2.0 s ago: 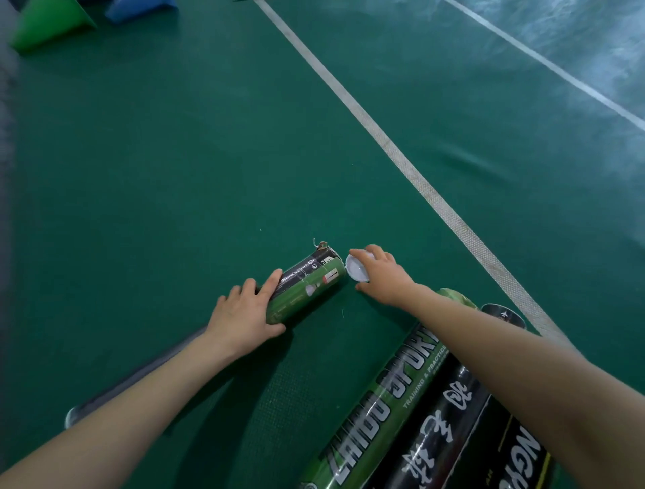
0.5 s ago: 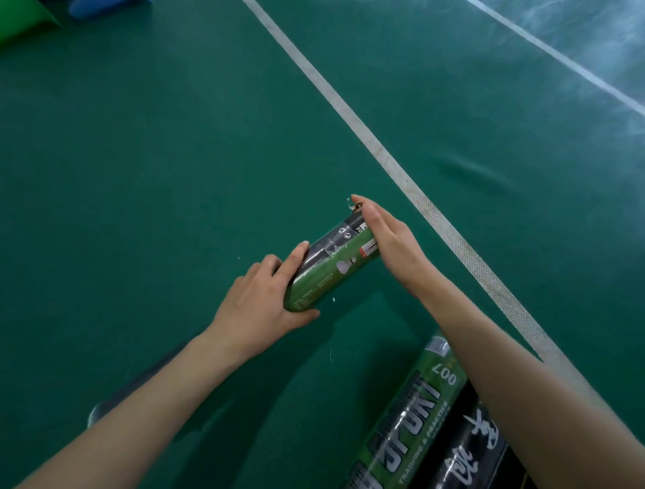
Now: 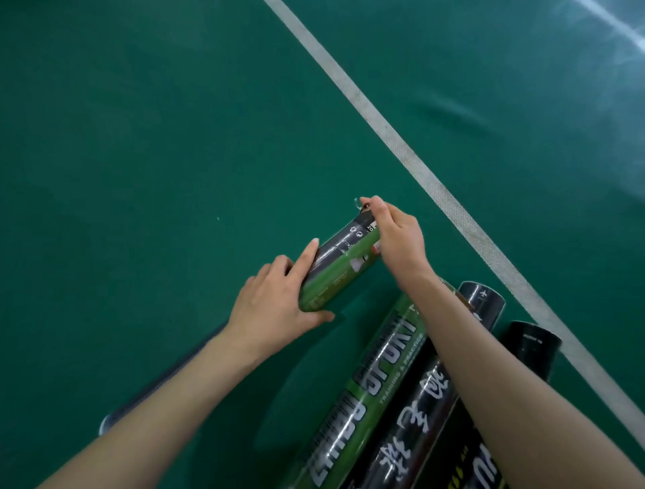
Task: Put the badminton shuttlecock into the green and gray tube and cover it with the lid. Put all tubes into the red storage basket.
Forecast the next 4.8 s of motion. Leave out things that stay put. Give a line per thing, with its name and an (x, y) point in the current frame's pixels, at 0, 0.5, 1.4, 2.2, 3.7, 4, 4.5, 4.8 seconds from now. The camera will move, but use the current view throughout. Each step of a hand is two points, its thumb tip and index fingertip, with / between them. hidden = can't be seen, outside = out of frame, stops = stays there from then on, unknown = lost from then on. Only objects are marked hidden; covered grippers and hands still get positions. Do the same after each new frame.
green and gray shuttlecock tube: (307, 282) (292, 358) (324, 375) (374, 348) hidden hidden hidden outside
green Lindo Sport tube: (365, 393) (365, 393) (359, 407) (439, 373) hidden outside outside outside
left hand: (339, 312)/(314, 232) (320, 384)/(312, 294) (320, 435)/(302, 350) (389, 411)/(371, 341) unknown
right hand: (377, 197)/(361, 199) (407, 227)/(390, 230) (337, 421)/(398, 374) (410, 420)/(473, 354) unknown

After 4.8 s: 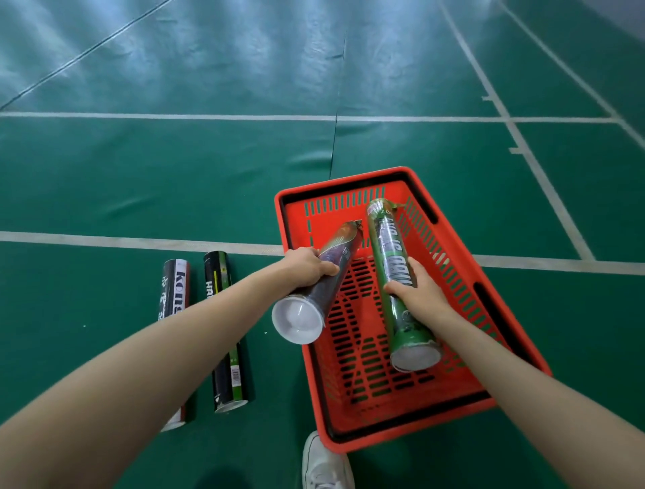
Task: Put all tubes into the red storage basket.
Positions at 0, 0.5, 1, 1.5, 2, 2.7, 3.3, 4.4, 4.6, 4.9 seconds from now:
green and gray shuttlecock tube: (326, 274) (332, 266) (333, 280) (330, 311) (328, 313) (327, 320) stops
green Lindo Sport tube: (397, 280) (408, 284) (394, 309) (386, 307) (393, 313) (397, 307) stops
black and white Keng Jun tube: (173, 311) (173, 311) (173, 311) (173, 311) (173, 311) (173, 311) (182, 335) (283, 243) (313, 261) (334, 282)
black Hangyu tube: (219, 287) (219, 287) (219, 287) (219, 287) (219, 287) (219, 287) (223, 325) (389, 258) (377, 294) (366, 312)
red storage basket: (395, 311) (387, 298) (375, 303) stops
left hand: (340, 268)/(325, 270) (344, 268)/(324, 261) (343, 287)/(328, 263) (343, 324)/(319, 301) (333, 334)/(329, 325) (162, 349)/(143, 329) (193, 384)/(160, 377) (303, 276)/(281, 278) (330, 294)/(302, 276) (347, 310)/(310, 287)
right hand: (386, 283)/(408, 255) (397, 295)/(417, 267) (376, 316)/(405, 292) (373, 319)/(397, 291) (374, 313)/(386, 293) (192, 320)/(196, 295) (209, 367)/(225, 316) (358, 294)/(406, 243) (352, 324)/(390, 277) (346, 334)/(376, 297)

